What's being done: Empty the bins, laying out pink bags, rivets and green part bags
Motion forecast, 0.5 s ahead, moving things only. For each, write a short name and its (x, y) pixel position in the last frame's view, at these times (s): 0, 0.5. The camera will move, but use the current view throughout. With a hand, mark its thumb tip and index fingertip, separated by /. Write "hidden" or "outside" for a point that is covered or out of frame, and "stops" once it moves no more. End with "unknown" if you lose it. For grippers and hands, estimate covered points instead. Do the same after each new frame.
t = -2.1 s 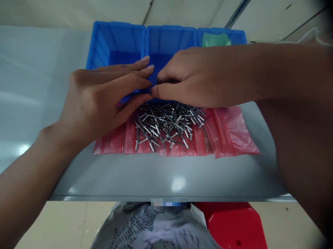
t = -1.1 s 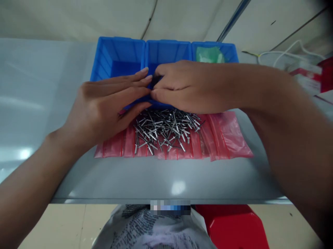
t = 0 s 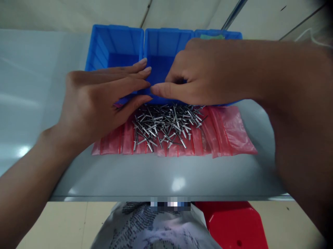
right hand: (151, 89)/(182, 96) (178, 96)/(164, 93)

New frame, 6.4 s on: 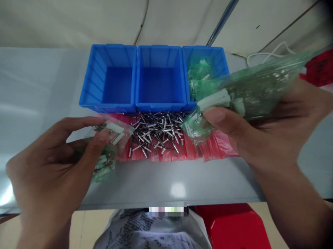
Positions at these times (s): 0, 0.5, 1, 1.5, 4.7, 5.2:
green bag of parts: hidden (108, 137) (111, 135) (109, 128) stops
bunch of green part bags: (243, 97) (244, 103) (251, 96) (208, 115) (133, 136) (133, 136)
green bag of parts: hidden hidden hidden hidden (205, 81) (216, 82)
right hand: (197, 111)/(218, 113) (202, 114)/(219, 130) (197, 114)/(230, 133) (180, 137)/(187, 120) (195, 90)/(202, 75) outside/(240, 59)

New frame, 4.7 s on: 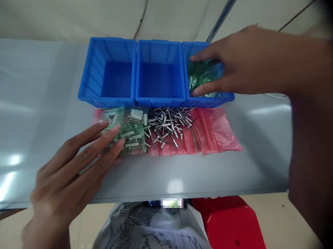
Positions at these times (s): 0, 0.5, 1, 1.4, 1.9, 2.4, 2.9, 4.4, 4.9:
green bag of parts: hidden (206, 78) (185, 44) (139, 63) (113, 44) (82, 21) (114, 63) (150, 118) (151, 130)
green bag of parts: (204, 77) (215, 78) (210, 52) (186, 61) (171, 85) (161, 101) (164, 109) hidden hidden
green bag of parts: hidden hidden hidden hidden hidden hidden hidden (203, 75) (204, 82)
right hand: (194, 86)/(201, 71) outside/(239, 55) (179, 51)/(193, 17) (159, 15)/(176, 28) unknown

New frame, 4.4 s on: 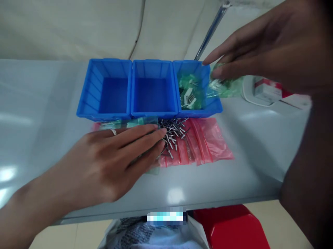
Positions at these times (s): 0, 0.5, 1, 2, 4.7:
green bag of parts: (144, 131) (146, 143) (136, 145) (136, 145) hidden
green bag of parts: (190, 93) (193, 98) (184, 95) (136, 82) (165, 123)
green bag of parts: hidden hidden hidden (122, 114) (177, 145)
left hand: (153, 160)/(165, 158) (154, 158)/(162, 149) (143, 128)/(150, 89) (130, 97)/(116, 87) (167, 165)/(179, 153)

